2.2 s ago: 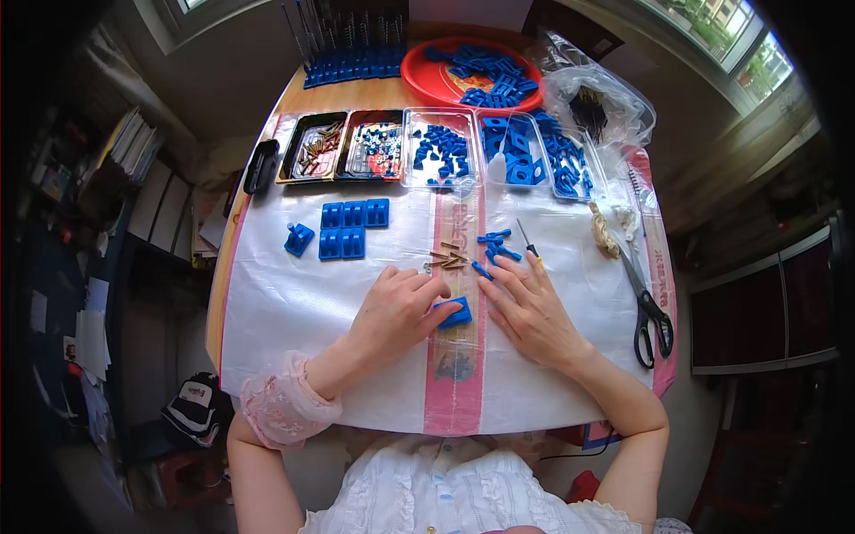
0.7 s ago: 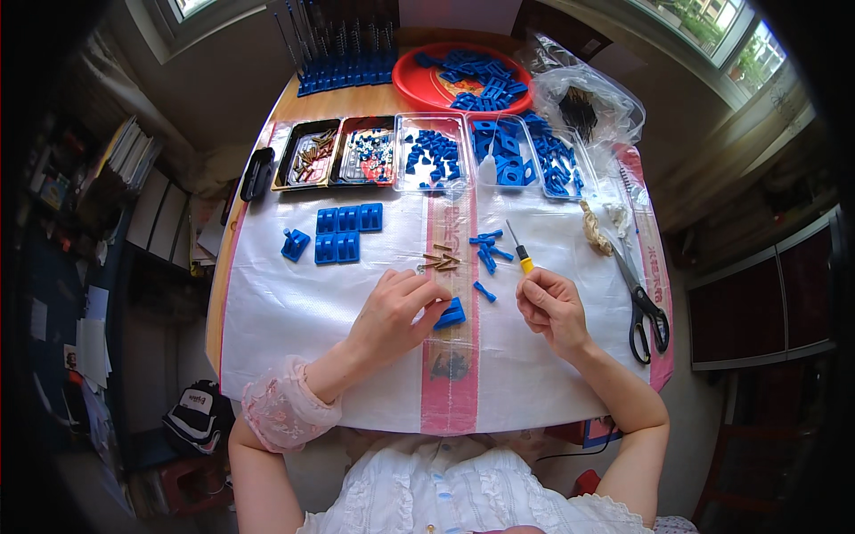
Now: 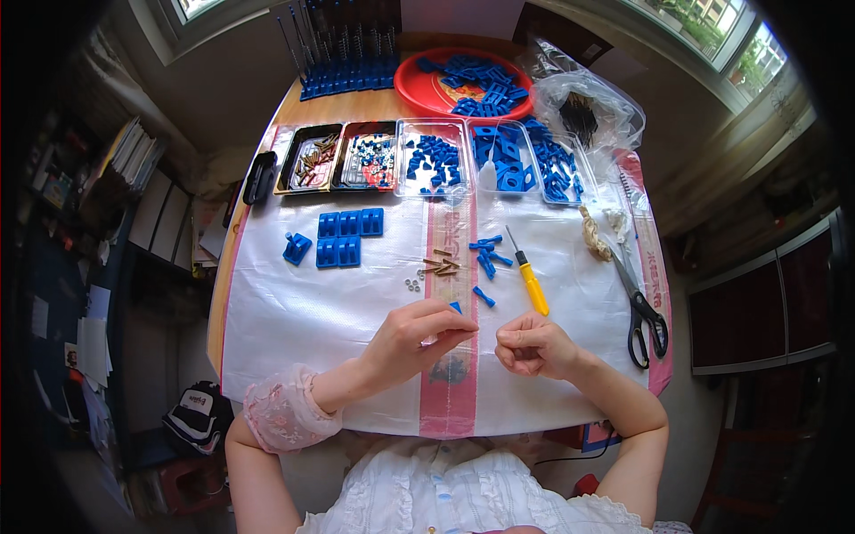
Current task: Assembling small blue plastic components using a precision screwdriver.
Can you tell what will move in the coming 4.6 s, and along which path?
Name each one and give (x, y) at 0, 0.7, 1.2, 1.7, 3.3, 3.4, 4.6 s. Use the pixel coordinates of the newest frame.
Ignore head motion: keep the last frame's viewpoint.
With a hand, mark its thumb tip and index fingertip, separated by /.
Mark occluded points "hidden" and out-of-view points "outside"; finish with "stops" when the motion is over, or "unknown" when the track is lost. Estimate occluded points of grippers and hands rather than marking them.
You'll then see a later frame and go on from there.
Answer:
left hand: (464, 334)/(472, 325) (466, 362)/(480, 348) (469, 366)/(481, 351) (470, 365)/(483, 356) (467, 364)/(479, 359) (468, 364)/(479, 359) (442, 310)/(452, 296)
right hand: (500, 329)/(509, 361) (487, 350)/(506, 382) (486, 353)/(504, 390) (486, 358)/(505, 396) (481, 362)/(488, 394) (481, 361)/(489, 394) (498, 321)/(494, 314)

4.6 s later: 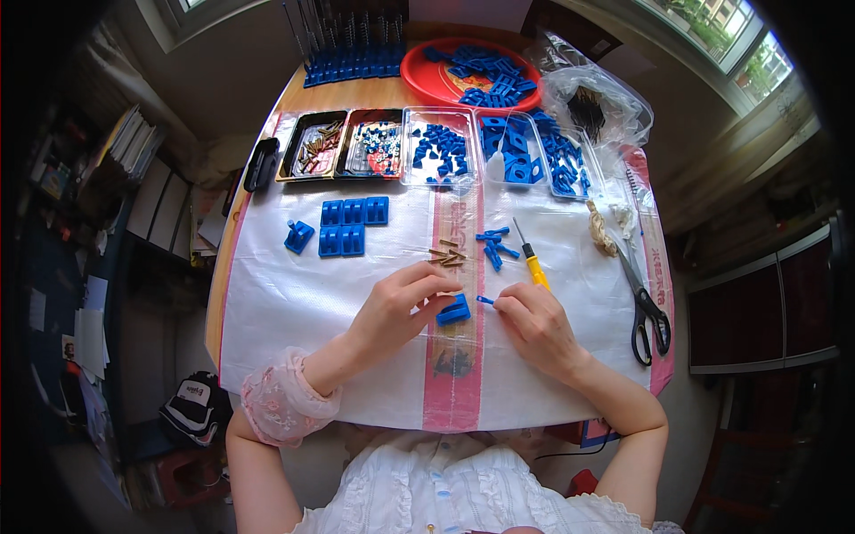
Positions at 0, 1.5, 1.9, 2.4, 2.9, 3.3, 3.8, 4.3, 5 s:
blue plastic base bracket: (453, 311) (445, 313) (447, 317) (444, 311) (447, 312) (457, 314) (456, 322) (466, 338) (469, 335)
small blue plastic lever: (486, 300) (451, 297) (455, 309) (462, 310) (464, 309) (469, 306) hidden hidden hidden
left hand: (448, 302)/(459, 289) (448, 302)/(449, 290) (443, 311)/(446, 304) (447, 325)/(455, 297) (445, 326)/(455, 294) (455, 328)/(459, 300) (459, 334)/(469, 308) (461, 331)/(477, 307) (463, 328)/(479, 316)
right hand: (504, 315)/(501, 308) (476, 348)/(457, 321) (477, 349)/(455, 319) (477, 349)/(456, 319) (482, 342)/(465, 316) (488, 336)/(476, 315) (487, 341)/(470, 318) (489, 340)/(473, 319) (483, 348)/(462, 322)

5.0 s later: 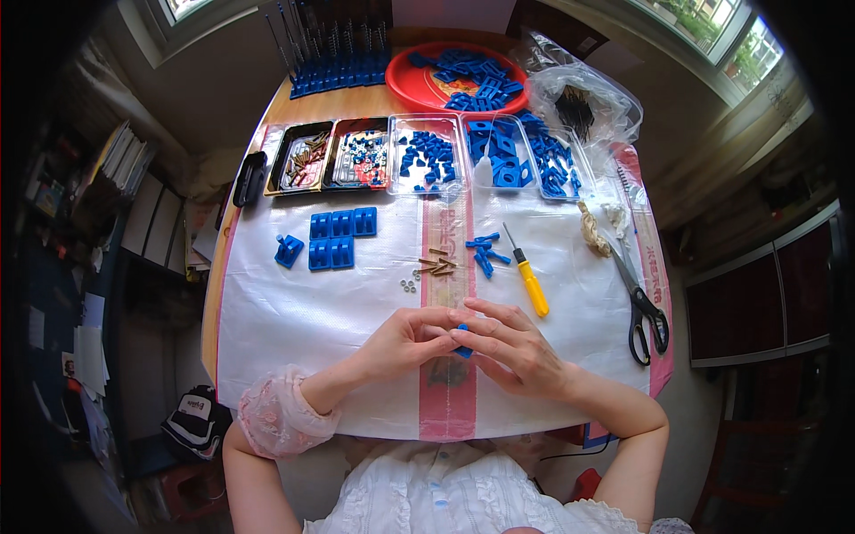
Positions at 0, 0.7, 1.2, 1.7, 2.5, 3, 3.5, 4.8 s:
blue plastic base bracket: (462, 344) (444, 293) (446, 304) (450, 329) stops
small blue plastic lever: hidden (424, 273) (431, 281) (442, 292) hidden hidden hidden hidden
left hand: (456, 337)/(472, 324) (424, 279)/(448, 274) (430, 289)/(453, 287) (435, 311)/(460, 309) (438, 308)/(461, 289) (435, 305)/(460, 288) (435, 305)/(460, 289) (432, 306)/(452, 297)
right hand: (477, 357)/(454, 332) (531, 306)/(520, 294) (564, 307)/(552, 297) (437, 305)/(436, 293) stops

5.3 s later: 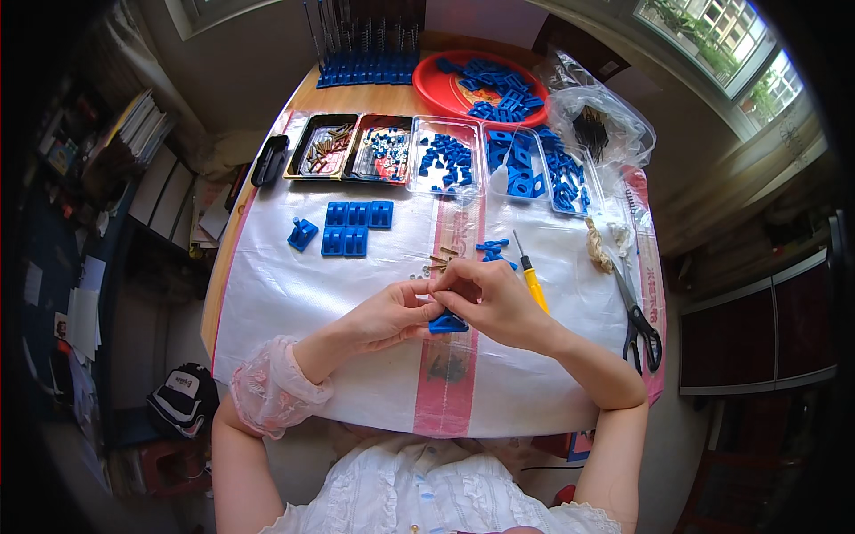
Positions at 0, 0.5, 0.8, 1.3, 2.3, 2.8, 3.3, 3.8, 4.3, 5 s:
blue plastic base bracket: (448, 324) (447, 322) (447, 322) (445, 322) (430, 283) (431, 287) (432, 283) (429, 290) (428, 274) (434, 274)
left hand: (440, 300)/(458, 293) (439, 300)/(457, 292) (438, 298)/(457, 297) (437, 299)/(454, 300) (418, 263)/(430, 263) (421, 265)/(434, 268) (419, 265)/(433, 263) (420, 271)/(431, 268) (419, 260)/(429, 256) (424, 271)/(431, 257)
right hand: (442, 294)/(445, 291) (441, 295)/(440, 291) (441, 293)/(446, 289) (441, 296)/(440, 290) (456, 257)/(459, 254) (461, 251)/(465, 246) (454, 266)/(450, 253) (440, 279)/(448, 273) (439, 287)/(446, 280) (451, 273)/(456, 266)

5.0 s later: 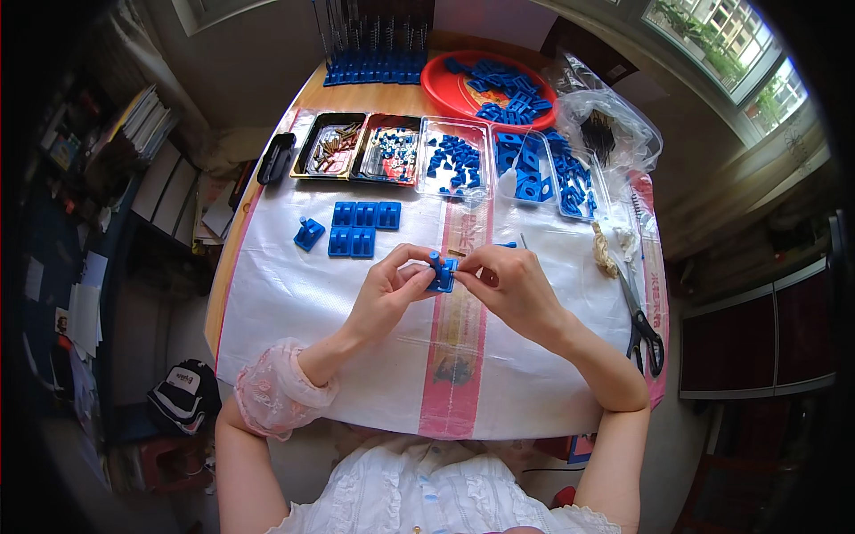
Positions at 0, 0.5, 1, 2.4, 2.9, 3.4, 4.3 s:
blue plastic base bracket: (442, 276) (457, 306) (462, 326) (464, 324) (462, 323) (458, 327) (457, 329)
small blue plastic lever: (436, 260) (464, 283) (463, 305) (468, 309) hidden hidden hidden
brass screw pin: (453, 272) (471, 302) (476, 325) (477, 325) (476, 323) hidden hidden
left hand: (432, 273)/(439, 259) (451, 302)/(458, 284) (453, 334)/(473, 286) (457, 330)/(476, 300) (458, 323)/(476, 301) (455, 321)/(467, 307) (453, 324)/(463, 318)
right hand: (459, 276)/(464, 269) (478, 306)/(479, 299) (482, 330)/(482, 321) (484, 329)/(486, 322) (484, 328)/(485, 321) (479, 330)/(483, 322) (475, 332)/(481, 326)

